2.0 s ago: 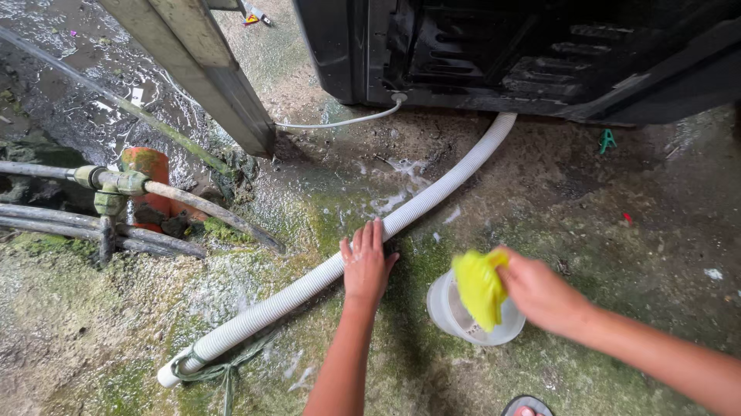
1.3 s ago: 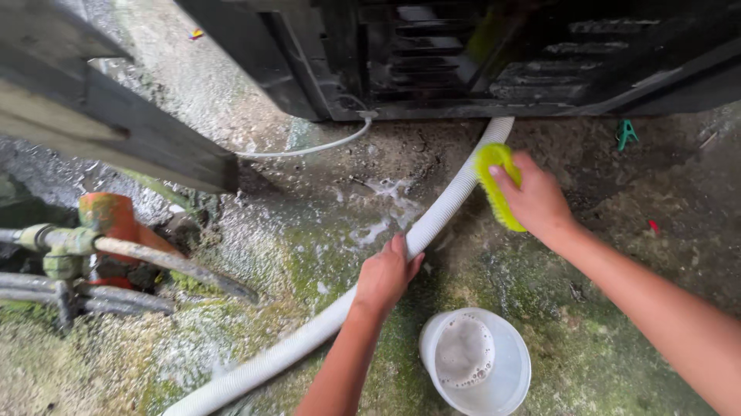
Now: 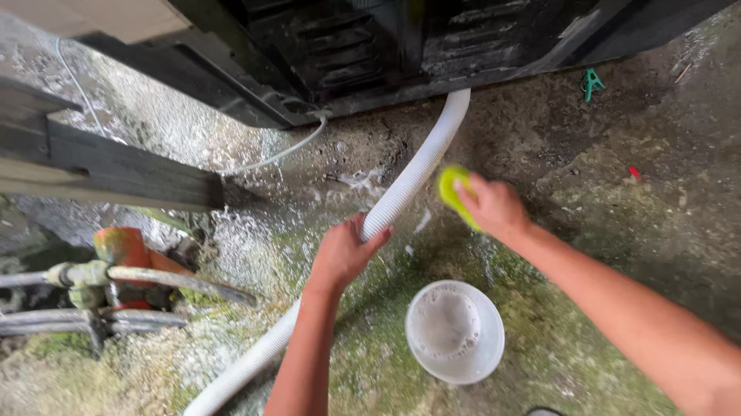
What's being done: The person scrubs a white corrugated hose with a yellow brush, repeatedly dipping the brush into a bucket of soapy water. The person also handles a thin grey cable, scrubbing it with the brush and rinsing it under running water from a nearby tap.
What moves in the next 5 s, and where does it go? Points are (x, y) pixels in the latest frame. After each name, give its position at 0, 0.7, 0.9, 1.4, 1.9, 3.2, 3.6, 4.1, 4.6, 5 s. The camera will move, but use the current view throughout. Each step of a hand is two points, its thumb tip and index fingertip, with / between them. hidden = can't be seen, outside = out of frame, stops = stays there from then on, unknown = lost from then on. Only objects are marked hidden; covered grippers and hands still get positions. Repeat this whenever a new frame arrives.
white corrugated hose: (374, 225) (359, 221) (362, 228) (361, 220) (348, 275) (364, 258) (370, 259) (367, 265) (407, 273) (358, 281)
yellow scrub brush: (460, 194) (459, 163) (435, 92) (463, 175) (482, 162) (396, 156) (453, 187) (478, 221) (478, 178) (425, 129)
left hand: (391, 235)/(370, 234) (374, 235)/(356, 233) (378, 237)/(355, 231) (375, 236)/(350, 226) (409, 228)/(393, 197) (414, 212)/(410, 195) (422, 215)/(405, 205) (426, 214)/(404, 201) (445, 234)/(441, 239) (413, 222)/(392, 217)
right hand: (459, 190)/(465, 190) (466, 137)/(470, 157) (449, 90)/(445, 94) (477, 168)/(481, 179) (481, 148)/(493, 149) (397, 163)/(404, 163) (434, 167)/(447, 170) (458, 195)/(472, 200) (473, 149)/(478, 167) (417, 126)/(433, 122)

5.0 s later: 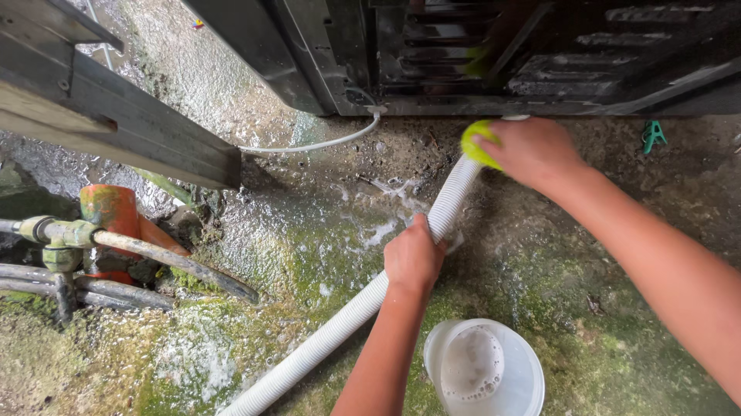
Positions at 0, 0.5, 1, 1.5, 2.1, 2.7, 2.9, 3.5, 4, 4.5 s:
white corrugated hose: (375, 294) (376, 285) (375, 283) (366, 298) (377, 304) (361, 312) (397, 309) (420, 224) (367, 289) (382, 284)
yellow scrub brush: (482, 144) (507, 213) (432, 164) (540, 248) (455, 151) (532, 237) (523, 231) (489, 362) (479, 392) (482, 144)
left hand: (446, 241)/(422, 231) (420, 236)/(418, 232) (424, 236)/(423, 233) (436, 249)/(421, 225) (456, 246)/(429, 231) (448, 249)/(417, 235) (458, 255)/(438, 252) (433, 243)/(412, 240) (423, 238)/(423, 234) (452, 250)/(449, 240)
right hand: (477, 140)/(490, 138) (489, 191)/(505, 197) (417, 152)/(437, 157) (534, 227)/(554, 241) (464, 153)/(474, 155) (535, 222)/(544, 227) (523, 227)/(531, 228) (521, 398)/(533, 398) (512, 407)/(524, 410) (483, 138)/(497, 131)

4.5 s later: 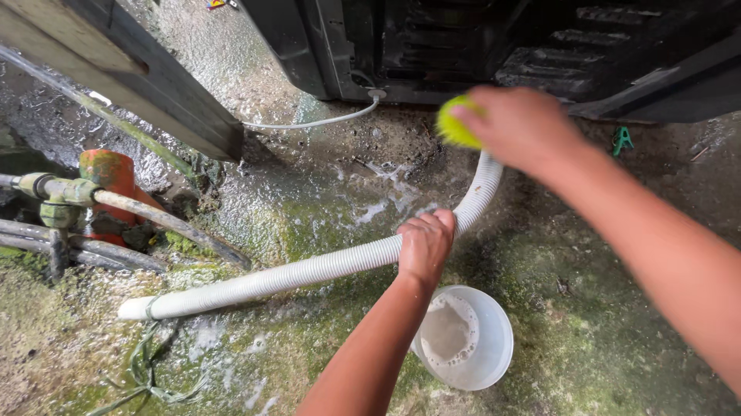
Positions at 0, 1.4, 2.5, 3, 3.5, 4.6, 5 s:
white corrugated hose: (365, 257) (352, 263) (396, 212) (363, 249) (371, 231) (341, 214) (382, 224)
yellow scrub brush: (461, 122) (401, 169) (519, 264) (498, 133) (522, 133) (499, 199) (496, 220)
left hand: (432, 227)/(429, 217) (397, 223)/(399, 222) (425, 226)/(391, 224) (428, 177)/(412, 214) (422, 155)/(418, 201) (393, 199)/(403, 168) (370, 249)/(367, 217)
right hand: (462, 115)/(475, 113) (412, 171)/(425, 168) (530, 237)/(536, 251) (516, 151)/(506, 153) (530, 150)/(526, 146) (521, 182)/(517, 189) (515, 203)/(514, 209)

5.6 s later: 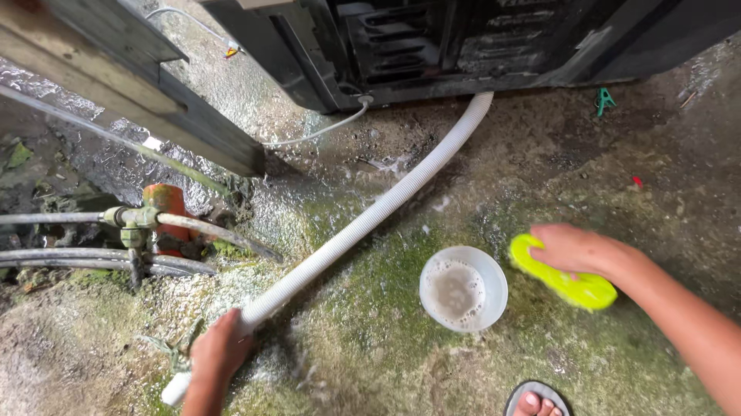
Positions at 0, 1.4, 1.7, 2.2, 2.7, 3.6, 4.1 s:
white corrugated hose: (353, 233) (284, 192) (277, 189) (285, 185) (288, 184) stops
yellow scrub brush: (562, 275) (268, 335) (276, 306) (314, 283) (289, 285) (258, 313) (299, 293)
grey-green string: (174, 349) hidden hidden (284, 304) (284, 307) (317, 320) (338, 328)
left hand: (248, 334)/(240, 321) (277, 291)/(303, 274) (280, 306)/(296, 282) (256, 292)/(279, 282) (260, 292)/(286, 282) (267, 291)/(293, 286) (263, 283)/(285, 286)
right hand: (533, 251)/(541, 247) (283, 320)/(288, 304) (269, 278)/(285, 274) (345, 246)/(346, 259) (308, 262)/(316, 268) (282, 302)/(293, 294) (331, 296)/(332, 285)

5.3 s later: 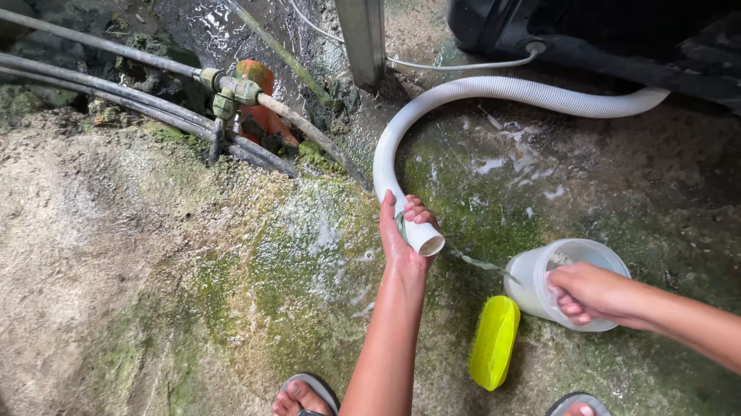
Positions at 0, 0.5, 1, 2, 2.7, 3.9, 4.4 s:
white corrugated hose: (457, 89) (466, 84) (468, 80) (476, 78) (467, 79) (473, 81) (469, 85)
grey-green string: (463, 257) (424, 231) (431, 227) (461, 233) (449, 232) (468, 199) (400, 178)
left hand: (386, 190)/(404, 200) (403, 192)/(423, 202) (411, 189)/(429, 200) (425, 174)/(443, 172) (409, 150)/(420, 162) (396, 191)/(421, 195) (420, 184)/(451, 182)
right hand: (545, 282)/(554, 296) (496, 287)/(469, 252) (490, 278)/(475, 254) (461, 217)/(457, 200) (446, 201)/(434, 190) (484, 180)/(483, 121) (392, 206)/(383, 168)

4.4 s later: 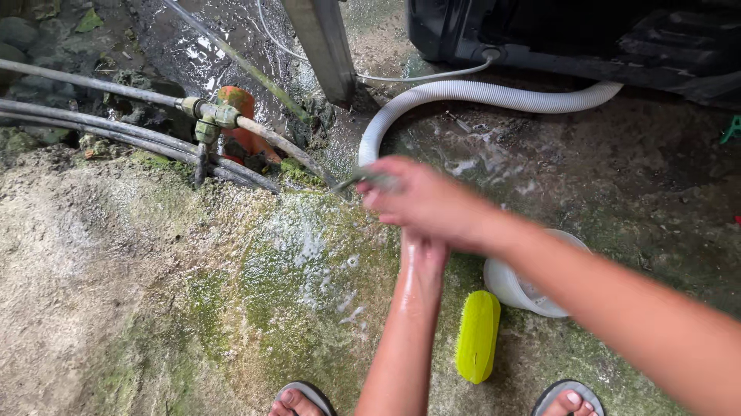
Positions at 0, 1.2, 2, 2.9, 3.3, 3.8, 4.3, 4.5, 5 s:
white corrugated hose: (438, 90) (431, 76) (434, 81) (444, 83) (450, 81) (431, 83) (437, 92) (441, 82) (432, 94)
grey-green string: (370, 179) (386, 200) (368, 205) (388, 215) (392, 207) (368, 218) (384, 211) (388, 209) (392, 216)
left hand: (399, 187)/(429, 183) (387, 177)/(413, 180) (371, 188)/(393, 186) (382, 198)/(421, 201) (384, 192)/(420, 192) (374, 193)/(388, 208) (393, 178)/(412, 195) (391, 180)/(406, 197) (414, 188)/(427, 200)
right hand: (364, 205)/(356, 171) (433, 207)/(428, 219) (523, 239)/(524, 240) (461, 238)/(440, 249) (487, 252)/(471, 233) (420, 277)/(410, 256) (463, 252)/(445, 239) (434, 264)/(425, 241) (476, 223)/(476, 226)

